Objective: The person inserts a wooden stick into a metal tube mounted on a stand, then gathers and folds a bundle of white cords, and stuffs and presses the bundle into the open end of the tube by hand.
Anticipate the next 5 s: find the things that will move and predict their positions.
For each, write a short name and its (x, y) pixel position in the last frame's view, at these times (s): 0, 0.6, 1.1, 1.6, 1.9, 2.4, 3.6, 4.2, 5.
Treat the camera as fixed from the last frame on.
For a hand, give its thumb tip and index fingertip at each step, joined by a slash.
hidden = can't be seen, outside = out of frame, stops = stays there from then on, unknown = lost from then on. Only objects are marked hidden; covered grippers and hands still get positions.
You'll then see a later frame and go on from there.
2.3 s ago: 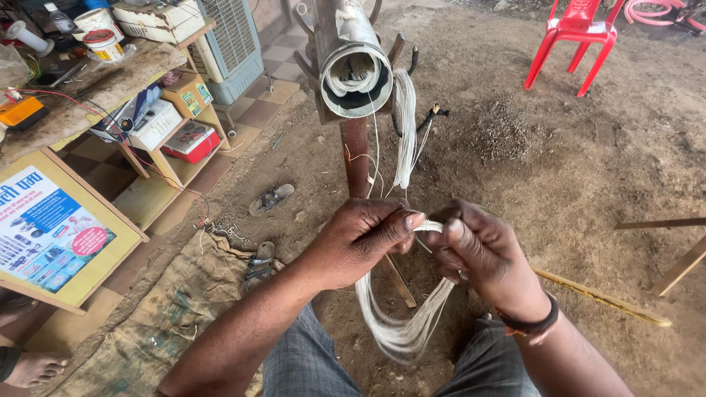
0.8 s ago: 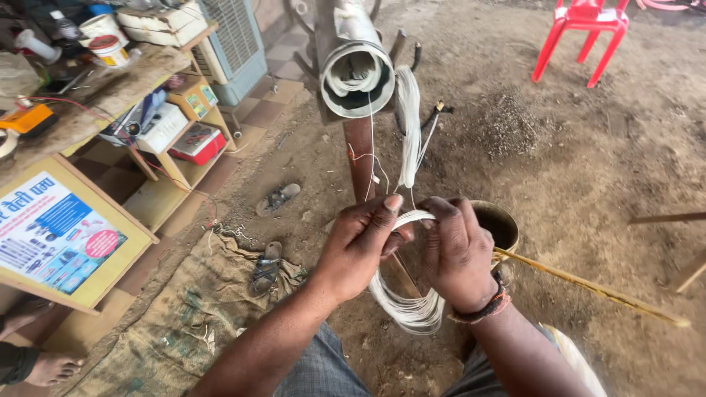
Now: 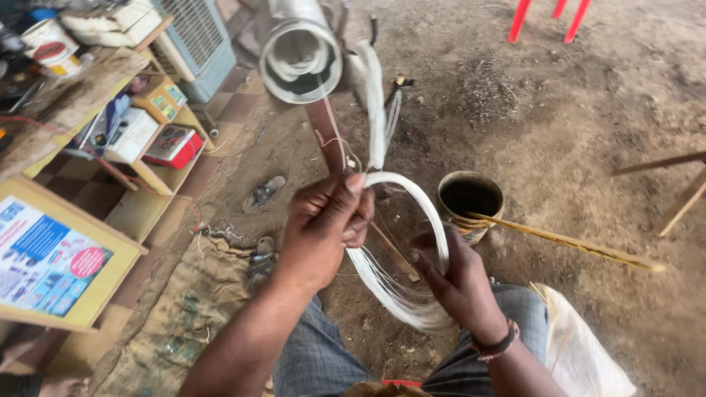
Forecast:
looped bundle of white cords: (399, 248) (413, 260) (434, 232) (414, 230) (405, 233) (464, 232) (412, 235) (402, 234) (396, 235)
left hand: (350, 189)/(365, 215) (382, 200)/(395, 226) (435, 243)/(425, 250) (368, 189)/(403, 190) (330, 185)/(364, 194) (377, 179)/(404, 183) (357, 176)/(377, 199) (323, 170)/(343, 192) (312, 180)/(337, 210)
right hand: (417, 252)/(425, 225) (414, 224)/(430, 196) (389, 224)/(429, 197) (398, 249)/(443, 206) (435, 263)/(461, 252) (402, 262)/(432, 226) (420, 241)/(431, 247) (447, 283)/(468, 267) (435, 268)/(433, 255)

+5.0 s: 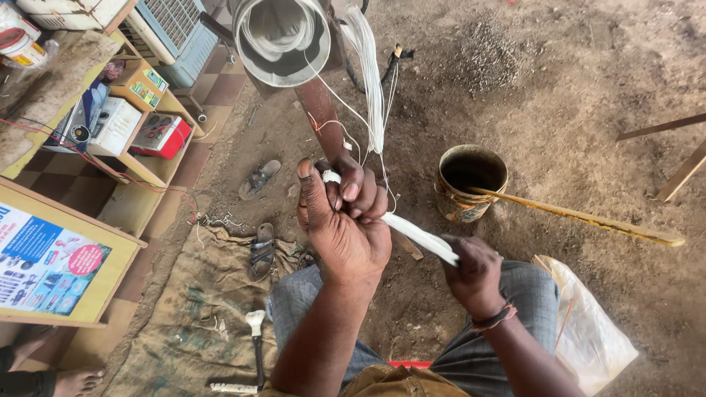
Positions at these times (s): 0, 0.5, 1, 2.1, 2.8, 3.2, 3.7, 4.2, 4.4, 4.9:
looped bundle of white cords: (399, 224) (442, 218) (420, 219) (407, 200) (400, 224) (396, 224) (391, 224) (388, 236) (377, 242) (274, 199)
left hand: (303, 173)/(334, 204) (371, 163)/(395, 161) (321, 159)/(352, 172) (365, 145)/(388, 153) (337, 171)/(364, 175) (353, 162)/(384, 173) (371, 177)/(387, 201) (358, 182)/(376, 208) (356, 201)/(371, 220) (169, 124)/(227, 161)
right hand: (441, 253)/(439, 240) (409, 268)/(443, 235) (412, 254)/(414, 248) (422, 237)/(421, 223) (420, 266)/(441, 235) (406, 283)/(432, 226) (395, 187)/(394, 163) (392, 193)/(389, 156) (392, 157)/(372, 131) (358, 71)/(302, 42)

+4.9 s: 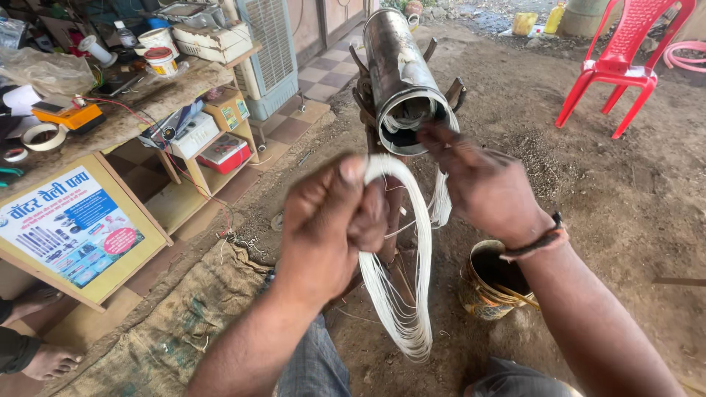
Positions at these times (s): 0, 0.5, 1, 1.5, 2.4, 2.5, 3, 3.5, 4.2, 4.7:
looped bundle of white cords: (397, 256) (423, 275) (430, 300) (412, 294) (442, 292) (448, 296) (446, 296) (455, 301) (452, 301) (443, 289)
left hand: (346, 177)/(363, 213) (397, 177)/(409, 217) (428, 209)/(434, 246) (410, 209)/(411, 252) (442, 238)/(442, 231) (440, 238)/(438, 223) (444, 245)/(449, 249) (443, 251)/(451, 241) (443, 268)/(446, 257) (433, 268)/(432, 261)
right hand: (459, 167)/(423, 134) (503, 217)/(475, 192) (476, 271)/(453, 242) (456, 270)/(447, 222) (462, 240)/(467, 225) (463, 239)/(466, 226) (471, 239)/(470, 224) (463, 239)/(467, 228) (476, 244)/(479, 231) (466, 240)/(461, 225)

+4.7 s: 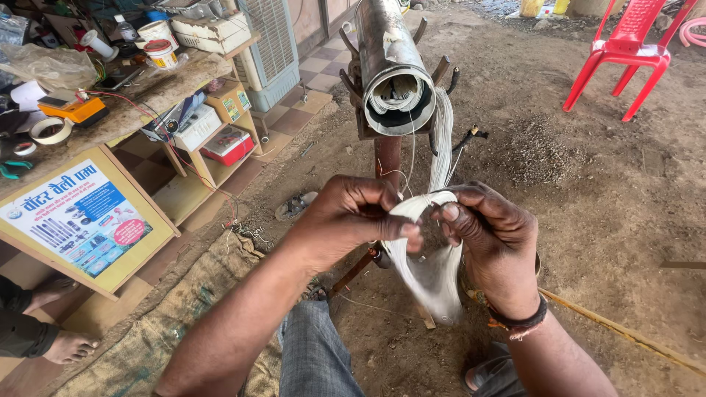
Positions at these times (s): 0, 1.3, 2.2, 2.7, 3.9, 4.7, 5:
looped bundle of white cords: (426, 256) (415, 263) (399, 257) (420, 263) (444, 231) (454, 215) (437, 214)
left hand: (413, 234)/(413, 228) (403, 167)/(405, 162) (366, 175)/(364, 174) (411, 183)/(411, 184) (371, 138)/(386, 108) (373, 130)/(380, 96) (370, 125)/(378, 93)
right hand: (449, 211)/(444, 196) (429, 199)/(439, 195) (443, 304)/(441, 293) (461, 210)/(455, 201) (438, 175)/(434, 158) (437, 137)/(435, 126) (427, 146)/(425, 135)

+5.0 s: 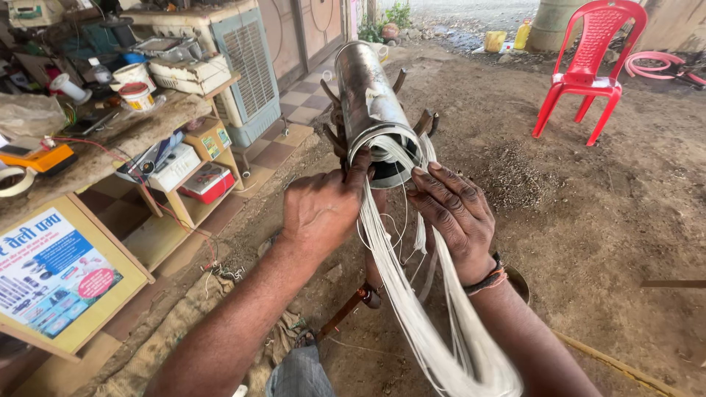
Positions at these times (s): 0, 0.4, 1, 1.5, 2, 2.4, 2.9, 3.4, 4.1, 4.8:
looped bundle of white cords: (430, 276) (430, 274) (410, 273) (437, 273) (421, 267) (412, 262) (420, 258) (438, 246) (425, 234) (414, 240)
left hand: (354, 180)/(362, 148) (350, 190)/(361, 145) (344, 198)/(356, 152) (355, 185)/(356, 156) (353, 184)/(361, 153) (361, 180)/(361, 156) (372, 182)/(382, 161) (377, 181)/(375, 171) (369, 192)/(378, 162) (356, 192)/(359, 170)
right hand: (416, 204)/(413, 194) (419, 202)/(411, 183) (413, 208)/(404, 186) (418, 181)/(422, 159) (402, 176)/(403, 161) (393, 175)/(398, 157) (402, 171)/(400, 152) (398, 181)/(397, 157) (411, 189)/(394, 160) (406, 175)/(397, 164)

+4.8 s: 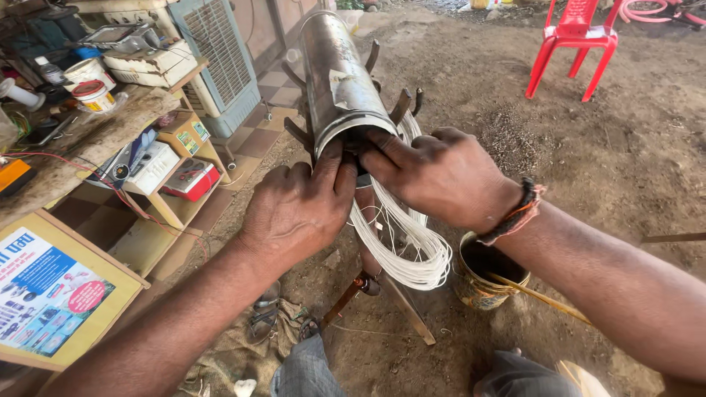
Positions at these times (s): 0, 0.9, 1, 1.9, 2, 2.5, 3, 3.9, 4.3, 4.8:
looped bundle of white cords: (403, 237) (394, 204) (398, 209) (380, 189) (378, 180) (384, 167) (385, 178) (364, 177) (367, 163) (387, 157)
left hand: (332, 188)/(332, 163) (356, 208)/(345, 159) (349, 225)/(350, 176) (328, 189)/(340, 162) (329, 182)/(335, 166) (341, 185)/(341, 158) (340, 169)/(335, 149) (308, 188)/(325, 164) (321, 181)/(335, 144) (346, 166)/(348, 148)
right hand: (388, 164)/(376, 151) (413, 163)/(385, 145) (414, 173)/(377, 154) (406, 169)/(382, 155) (406, 162)/(382, 147) (410, 232)/(405, 192) (404, 160)/(381, 137) (389, 154)/(376, 141) (400, 147)/(384, 135) (392, 173)/(405, 134)

